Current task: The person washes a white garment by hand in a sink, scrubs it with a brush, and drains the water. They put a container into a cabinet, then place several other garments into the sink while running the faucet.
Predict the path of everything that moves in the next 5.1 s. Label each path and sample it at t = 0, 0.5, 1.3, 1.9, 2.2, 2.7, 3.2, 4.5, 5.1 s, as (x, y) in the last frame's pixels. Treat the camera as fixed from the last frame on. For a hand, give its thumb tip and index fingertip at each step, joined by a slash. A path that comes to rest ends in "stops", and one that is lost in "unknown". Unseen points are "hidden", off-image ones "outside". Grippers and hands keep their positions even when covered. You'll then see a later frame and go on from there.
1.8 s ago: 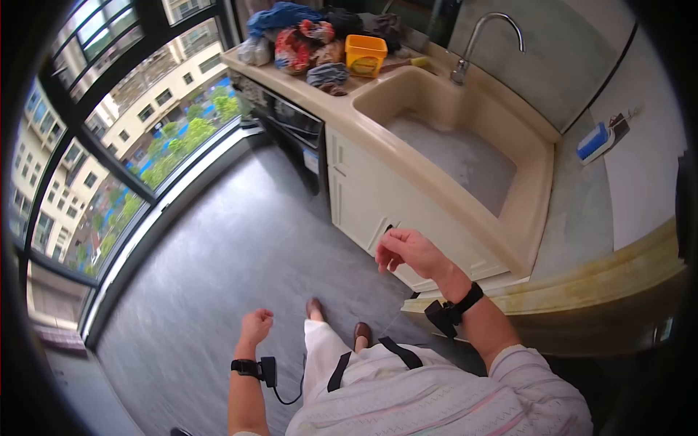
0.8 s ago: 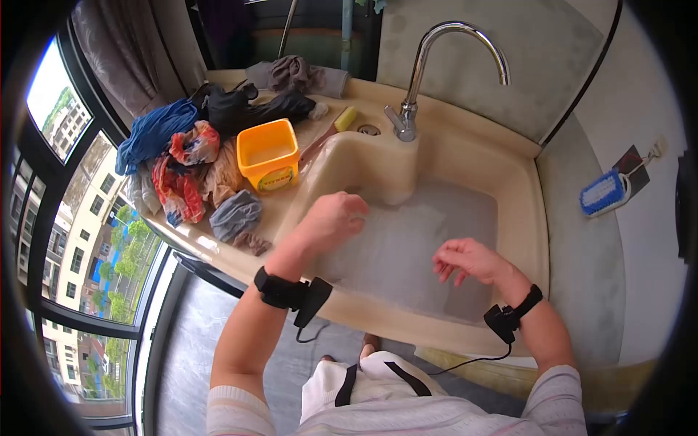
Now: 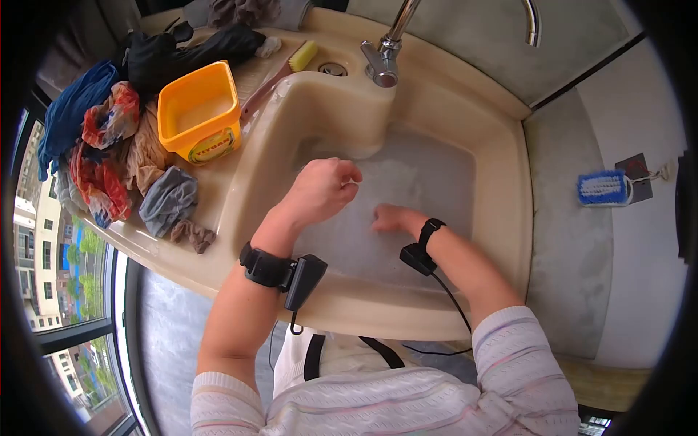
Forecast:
pink brush with yellow bristles: (280, 75) (280, 75) (280, 75) (280, 75) (280, 75) (280, 75) (280, 75) (386, 184) (412, 234)
left hand: (350, 187)/(354, 179) (340, 183)/(344, 175) (335, 182)/(338, 174) (332, 186)/(335, 179) (335, 186)/(339, 179) (347, 198)/(350, 192) (326, 158)/(329, 146) (396, 209)/(399, 208) (399, 223)/(399, 209)
right hand: (374, 231)/(376, 224) (380, 221)/(380, 220) (390, 208)/(389, 208) (385, 205)/(385, 207) (401, 219)/(398, 209) (414, 220)/(406, 207) (456, 194)/(436, 197) (391, 232)/(379, 222) (439, 243)/(433, 240)

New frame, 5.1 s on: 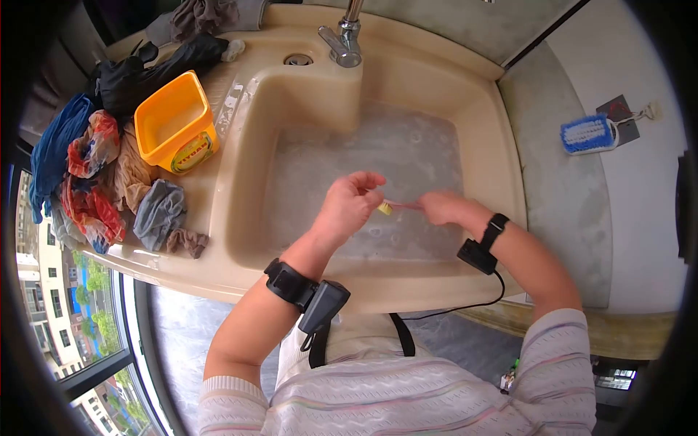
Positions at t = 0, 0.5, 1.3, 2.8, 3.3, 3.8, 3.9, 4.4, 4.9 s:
pink brush with yellow bristles: (401, 206) hidden hidden hidden hidden hidden hidden (399, 159) (414, 189)
metal drain stopper: hidden hidden hidden hidden hidden hidden hidden (384, 171) (395, 191)
left hand: (382, 195)/(382, 182) (406, 183)/(406, 194) (406, 177)/(407, 186) (409, 174)/(416, 180) (410, 173)/(417, 181) (410, 172)/(416, 177) (411, 170)/(417, 176) (426, 158)/(433, 170) (376, 166)/(369, 159)
right hand: (430, 211)/(424, 209) (411, 206)/(405, 204) (396, 214)/(393, 209) (404, 212)/(403, 204) (405, 209)/(405, 202) (404, 204)/(406, 196) (404, 202)/(408, 194) (424, 182)/(422, 176) (431, 200)/(432, 201)

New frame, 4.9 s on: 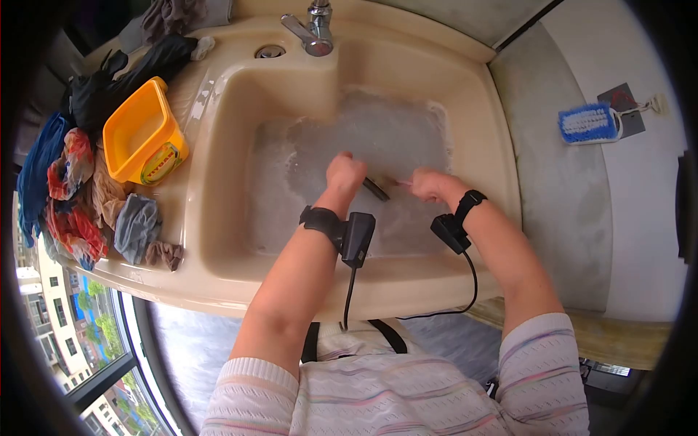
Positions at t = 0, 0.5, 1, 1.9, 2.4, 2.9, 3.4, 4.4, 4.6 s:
pink brush with yellow bristles: (399, 182) (391, 193) (385, 197) (349, 223) (347, 202) (352, 198) (365, 194) (341, 183) (280, 190)
metal drain stopper: (374, 189) (354, 207) (262, 66) (227, 52) stops
left hand: (356, 160)/(349, 152) (352, 190)/(353, 183) (257, 67)/(233, 59) (238, 257)/(247, 232) (229, 269)/(237, 261) (232, 269)/(240, 261) (242, 261)/(247, 257) (95, 302)/(93, 295) (52, 282)/(44, 275)
right hand: (418, 194)/(419, 194) (410, 207)/(416, 210) (402, 204)/(410, 208) (381, 251)/(389, 246) (371, 238)/(380, 235) (376, 233)/(389, 237) (389, 226)/(401, 230) (349, 220)/(368, 227) (287, 235)/(309, 236)

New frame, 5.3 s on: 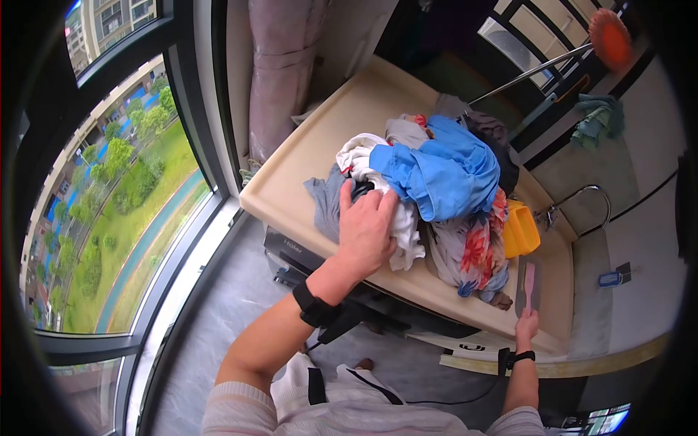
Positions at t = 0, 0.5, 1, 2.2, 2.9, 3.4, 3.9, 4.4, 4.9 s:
bright blue shirt: (442, 172) (442, 172) (442, 172) (442, 172) (475, 103) (485, 89) (499, 160) (489, 162) (489, 162)
plain gray garment: (454, 220) (454, 220) (454, 220) (454, 220) (486, 147) (506, 145) (466, 145) (490, 160) (490, 160)
white garment with red patch: (387, 202) (397, 173) (402, 229) (402, 229) (402, 229) (402, 229) (402, 229) (402, 214) (379, 192)
slate gray garment: (327, 202) (327, 202) (359, 207) (340, 163) stops
left hand: (389, 231)/(396, 193) (433, 211)/(437, 179) (338, 210)/(340, 199) (440, 215)/(453, 145) (475, 111)/(469, 94) (520, 58)/(518, 57) (478, 183)/(491, 149) (385, 218)/(404, 197) (348, 198)/(372, 198)

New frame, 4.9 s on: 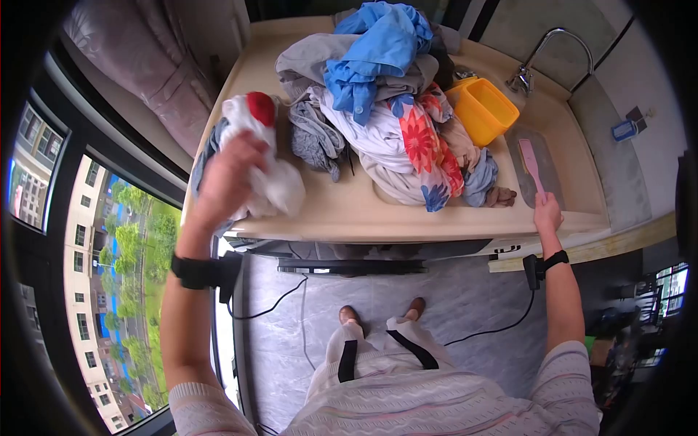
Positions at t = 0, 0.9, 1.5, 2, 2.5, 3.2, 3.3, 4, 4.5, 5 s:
white garment with red patch: (262, 158) (272, 194) stops
dark gray patterned garment: (315, 137) (291, 137) (294, 154) (278, 104) (270, 140) (293, 149) (289, 139) (247, 96) (254, 108) (245, 98)
left hand: (245, 178)/(261, 167) (230, 122)/(248, 110) (252, 169)/(261, 108) (228, 16)/outside (186, 116)/(199, 94) (270, 163)/(276, 154) (260, 130)/(264, 120) (207, 41)/(212, 40) (227, 47)/(215, 47) (203, 35)/(208, 49)

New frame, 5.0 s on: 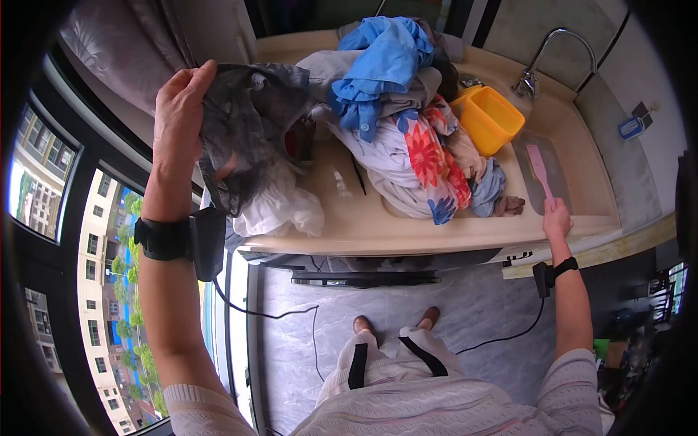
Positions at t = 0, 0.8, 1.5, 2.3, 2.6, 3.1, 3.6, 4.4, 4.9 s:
dark gray patterned garment: (251, 125) (270, 165) stops
red floral garment: (432, 158) (432, 158) (342, 95) (305, 140) stops
pale lavender garment: (378, 150) (378, 150) (326, 123) (416, 108) (416, 108) (416, 108) (416, 108) hidden hidden
light taupe garment: (400, 196) (400, 196) (400, 196) (407, 159) (407, 81) (330, 92) (390, 94) stops
cream garment: hidden hidden hidden hidden (435, 149) (435, 149) (435, 149) (450, 124) (460, 127)
small black garment: hidden hidden hidden hidden (380, 147) (380, 147) (380, 147) (380, 147) (401, 126)
left hand: (207, 60)/(214, 73) (367, 180)/(398, 139) (293, 92)/(290, 74) (415, 205)/(426, 184) (377, 76)/(373, 73) (267, 67)/(274, 70) (389, 164)/(411, 148) (401, 136)/(393, 123) (381, 126)/(383, 110)

